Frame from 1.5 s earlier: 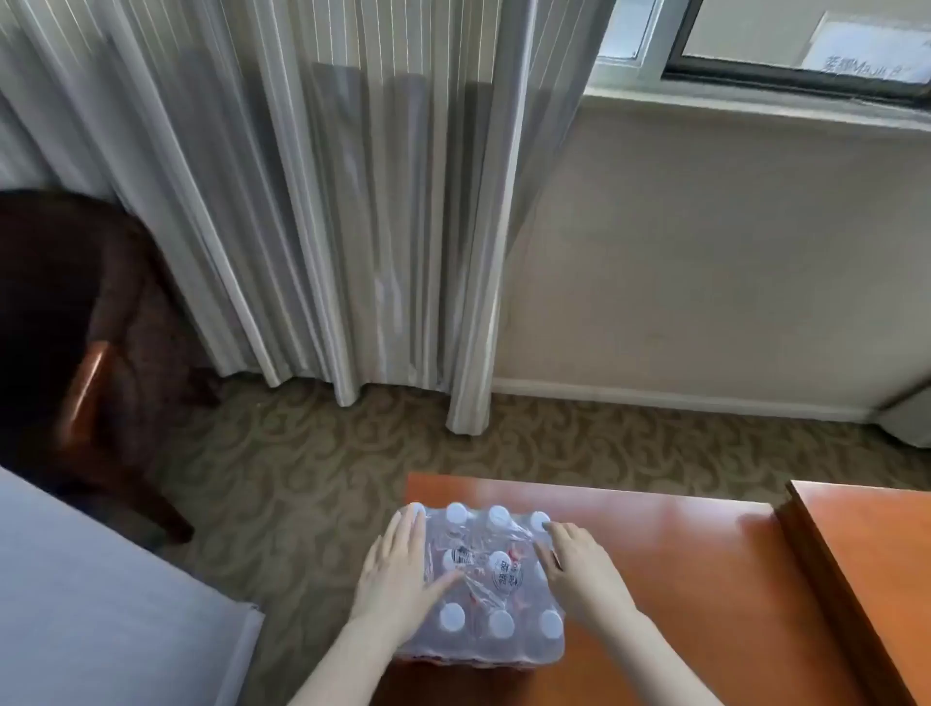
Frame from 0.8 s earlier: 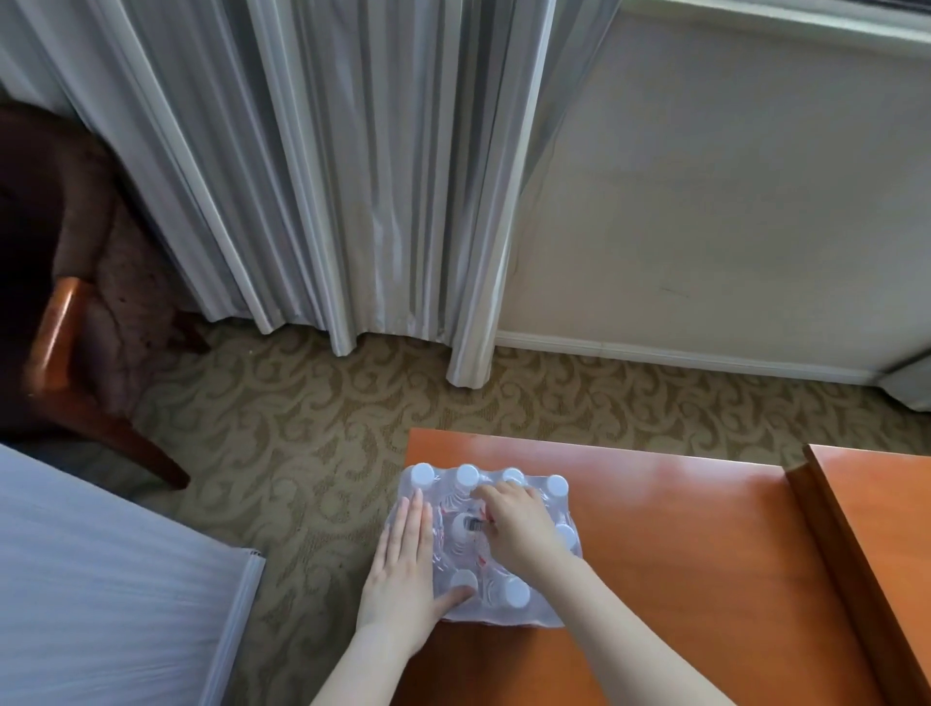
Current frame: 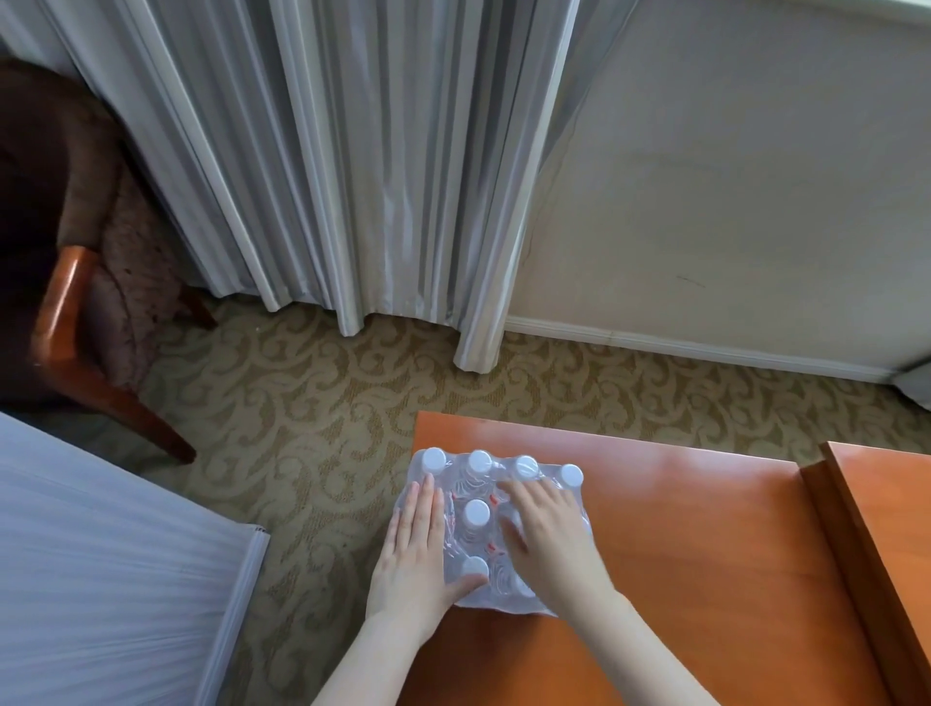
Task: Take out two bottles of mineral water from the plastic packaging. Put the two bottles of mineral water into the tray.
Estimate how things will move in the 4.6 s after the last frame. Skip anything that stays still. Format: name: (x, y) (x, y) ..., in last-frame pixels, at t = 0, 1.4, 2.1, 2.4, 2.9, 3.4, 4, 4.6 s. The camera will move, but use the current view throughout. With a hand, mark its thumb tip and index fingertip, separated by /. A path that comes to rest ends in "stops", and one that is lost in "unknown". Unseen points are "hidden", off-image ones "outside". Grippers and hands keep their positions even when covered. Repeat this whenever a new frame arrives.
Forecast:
clear water bottle with white cap: (476, 523) (513, 500) (419, 505) (425, 497) (462, 473) (670, 439) outside hidden
clear water bottle with white cap: (516, 520) (516, 520) (516, 520) (511, 522) (564, 464) (873, 526) hidden hidden
left hand: (481, 556)/(425, 485) (541, 484)/(565, 482) (449, 464)/(443, 448) (461, 459)/(452, 446) (509, 421)/(494, 414) (778, 362)/(746, 378) unknown
right hand: (501, 529)/(498, 499) (488, 493)/(516, 464) (503, 530)/(526, 502) (509, 529)/(534, 521) (590, 414)/(589, 398) outside unknown

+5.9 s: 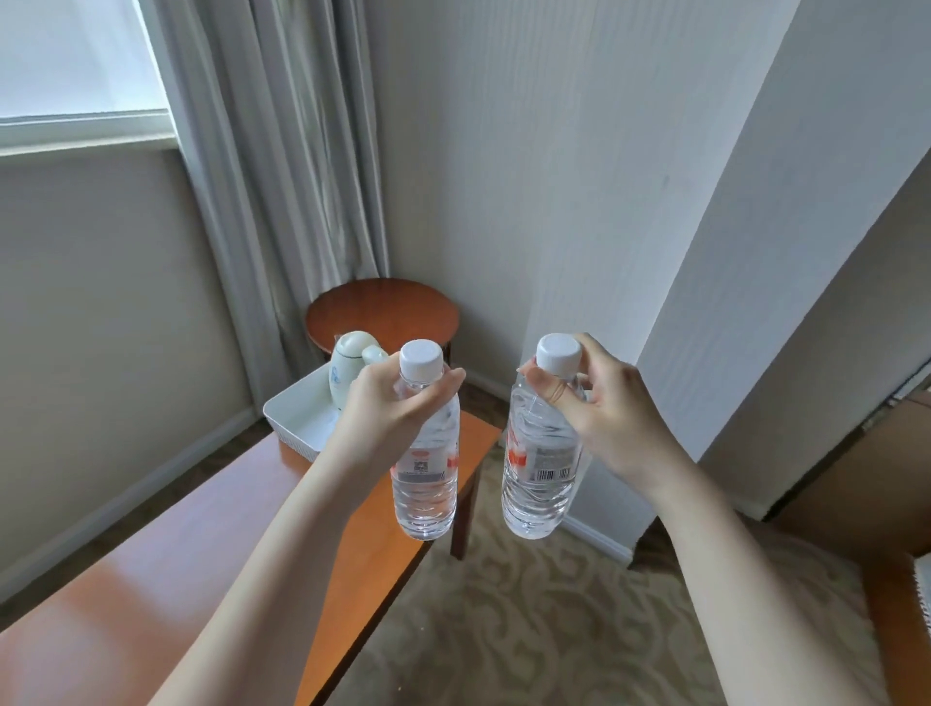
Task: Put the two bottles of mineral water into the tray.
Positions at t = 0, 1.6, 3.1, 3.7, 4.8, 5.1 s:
clear water bottle with white cap: (425, 448) (399, 428) (387, 412) (295, 358) (285, 381) (286, 377)
clear water bottle with white cap: (543, 443) (419, 410) (406, 394) (315, 344) (304, 366) (306, 362)
left hand: (456, 372)/(447, 388) (416, 416)/(392, 411) (383, 398)/(371, 413) (288, 334)/(270, 339) (278, 368)/(268, 363) (282, 356)/(261, 365)
right hand: (524, 366)/(534, 364) (422, 420)/(406, 408) (410, 396)/(408, 380) (298, 333)/(305, 323) (298, 354)/(284, 348) (292, 351)/(298, 344)

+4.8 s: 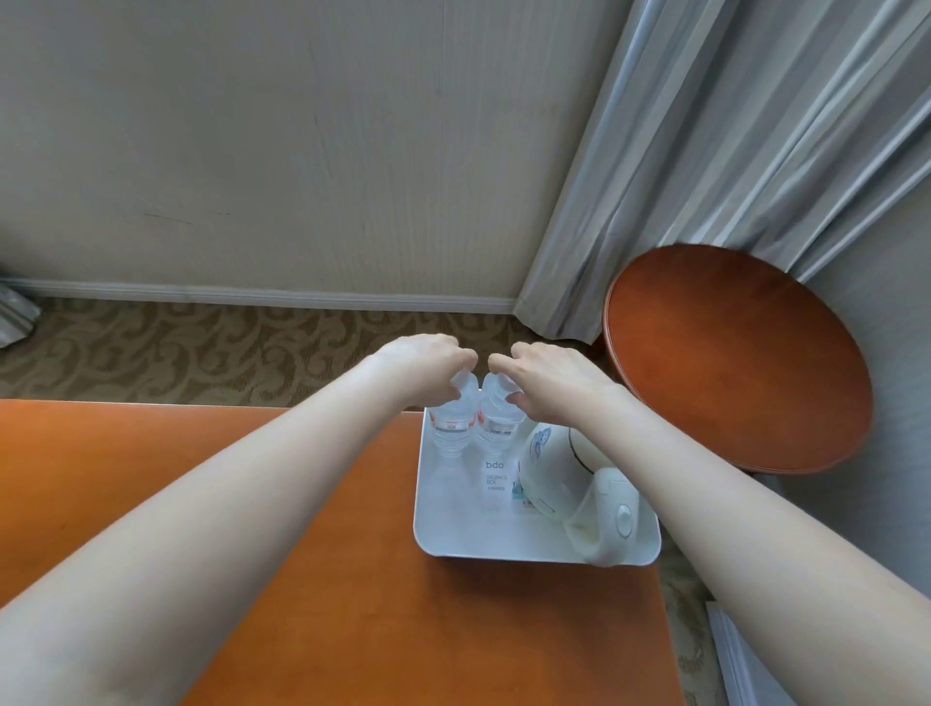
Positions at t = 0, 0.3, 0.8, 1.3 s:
left hand: (460, 390)/(464, 362) (479, 376)/(446, 364) (480, 362)/(451, 366) (487, 369)/(446, 364)
right hand: (506, 389)/(498, 360) (501, 378)/(523, 369) (502, 367)/(524, 360) (493, 385)/(524, 364)

